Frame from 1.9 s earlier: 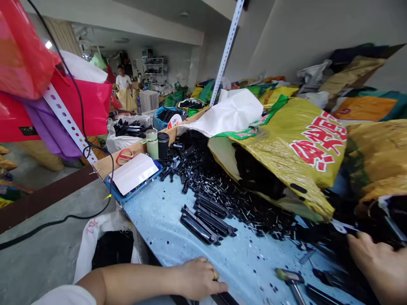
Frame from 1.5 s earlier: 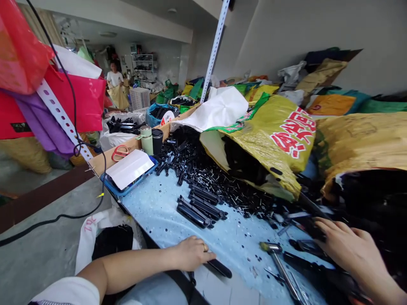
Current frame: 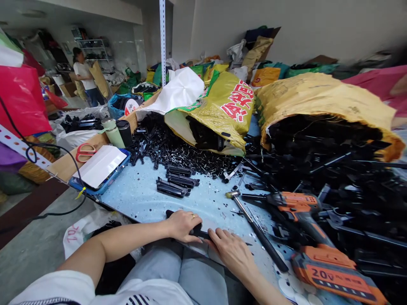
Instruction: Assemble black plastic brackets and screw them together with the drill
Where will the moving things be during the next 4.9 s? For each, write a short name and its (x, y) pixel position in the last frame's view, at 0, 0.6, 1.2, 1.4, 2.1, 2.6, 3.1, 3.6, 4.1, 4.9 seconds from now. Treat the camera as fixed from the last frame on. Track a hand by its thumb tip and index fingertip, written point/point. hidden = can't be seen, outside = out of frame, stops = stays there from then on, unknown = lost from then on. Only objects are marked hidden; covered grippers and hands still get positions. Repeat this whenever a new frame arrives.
black hinged plastic bracket: (189, 229) (192, 224) (187, 217) (187, 217) (187, 217) (187, 217) (187, 217) (186, 216) (185, 216) (192, 217)
small silver screw: hidden hidden hidden hidden (213, 169) (210, 204) (206, 214) (206, 218) hidden hidden
left hand: (202, 245)/(199, 225) (207, 241)/(207, 219) (198, 157)/(199, 156) (198, 156)/(199, 157) (176, 183)/(177, 180) (166, 201)/(170, 199) (165, 202)/(169, 202) (173, 207)/(175, 208) (173, 208)/(176, 204) (187, 227)/(190, 212)
right hand: (209, 238)/(212, 235) (210, 232)/(212, 230) (216, 214)/(216, 208) (215, 178)/(217, 175) (214, 170)/(216, 168) (212, 205)/(212, 204) (209, 216)/(210, 214) (208, 219)/(206, 217) (206, 219)/(202, 221) (205, 234)/(216, 226)

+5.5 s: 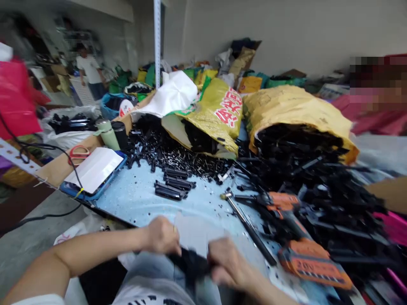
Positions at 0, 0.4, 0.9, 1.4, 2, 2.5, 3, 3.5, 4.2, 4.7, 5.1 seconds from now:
black hinged plastic bracket: (187, 262) (181, 233) (176, 210) (161, 202) stops
black ball-end plastic rod: hidden hidden hidden hidden (144, 143) (188, 226) (188, 221) (189, 217) (198, 216) (193, 220) (189, 224)
black plastic channel piece: hidden hidden hidden hidden hidden hidden hidden (202, 229) (204, 218) (200, 219) (196, 219)
left hand: (183, 251)/(173, 245) (186, 272)/(191, 258) (175, 220)/(179, 203) (120, 109)/(113, 107) (148, 142)/(145, 142) (177, 223)/(187, 221) (170, 223)/(183, 214) (188, 220)/(191, 210) (199, 220)/(204, 210) unknown
right hand: (212, 278)/(209, 265) (201, 251)/(187, 232) (191, 179)/(193, 176) (198, 175)/(199, 172) (205, 154)/(207, 153) (201, 151)/(198, 148) (193, 159)/(192, 150) (204, 214)/(196, 206) (202, 223)/(202, 206) (225, 177)/(221, 169) (204, 203)/(202, 186)

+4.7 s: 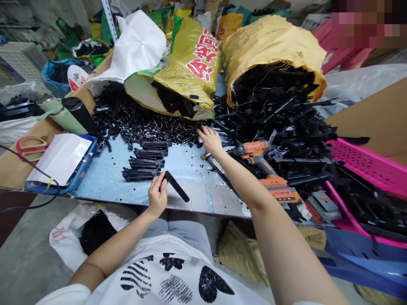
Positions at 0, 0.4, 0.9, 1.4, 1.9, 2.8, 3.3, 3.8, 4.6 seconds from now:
black ball-end plastic rod: (175, 186) (173, 190) (170, 194) (173, 201) (162, 188) (161, 189) (175, 198) stops
black plastic channel piece: (179, 183) (176, 184) (179, 191) (182, 191) stops
black forked plastic arm: hidden hidden hidden (202, 158) (198, 199) (199, 196) (209, 200) stops
right hand: (202, 140)/(198, 132) (181, 168)/(177, 153) (187, 162)/(183, 153) (203, 167)/(204, 161) (201, 203)/(203, 198) (203, 201)/(205, 195) (214, 150)/(215, 149) (206, 166)/(203, 163) (203, 192)/(197, 191)

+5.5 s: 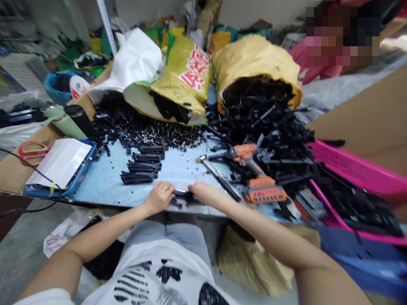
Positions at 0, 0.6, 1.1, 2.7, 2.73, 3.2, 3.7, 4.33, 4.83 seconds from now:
orange cordless drill: (254, 168) (254, 168) (254, 168) (254, 168) (254, 168) (254, 168) (253, 170) (251, 172) (231, 182)
black ball-end plastic rod: (176, 203) (167, 202) hidden (161, 234) (161, 245) hidden hidden hidden hidden
black plastic channel piece: (181, 192) (172, 194) (159, 195) (165, 218) (157, 233) (161, 229) hidden hidden hidden
black forked plastic arm: (193, 202) (184, 203) hidden (176, 226) (175, 231) hidden hidden hidden hidden
left hand: (174, 196)/(176, 189) (158, 193)/(160, 190) (175, 211)/(169, 208) (155, 215)/(150, 215) (151, 219)/(149, 220) (149, 242)/(156, 206) (161, 165)/(155, 155) (160, 158)/(156, 151) (167, 160)/(158, 151)

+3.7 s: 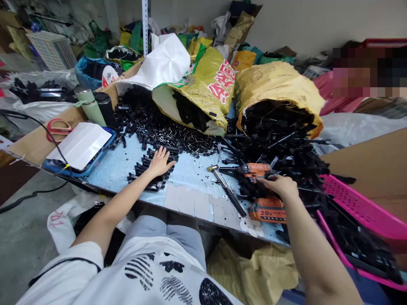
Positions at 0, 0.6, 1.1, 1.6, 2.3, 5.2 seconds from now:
orange cordless drill: (268, 188) (262, 190) (243, 195) (208, 146) (174, 131) (208, 147)
left hand: (175, 165)/(169, 154) (174, 158)/(170, 151) (180, 161)/(172, 151) (188, 167)/(182, 156) (189, 167)/(183, 157) (175, 162)/(175, 153)

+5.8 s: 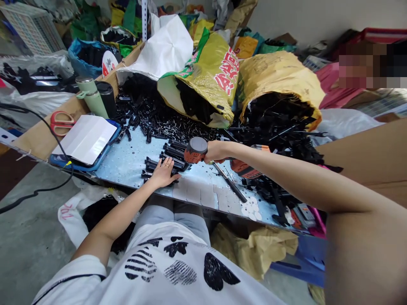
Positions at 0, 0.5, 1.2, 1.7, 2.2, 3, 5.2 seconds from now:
orange cordless drill: (218, 154) (200, 159) (204, 167) (218, 178) (242, 179) (271, 181) (271, 181)
left hand: (180, 176)/(173, 163) (171, 185)/(167, 168) (170, 186)/(167, 171) (173, 183)/(170, 167) (174, 181)/(170, 169) (157, 186)/(154, 183) unknown
right hand: (207, 164)/(207, 162) (191, 170)/(193, 167) (194, 178)/(194, 175) (208, 186)/(203, 180) unknown

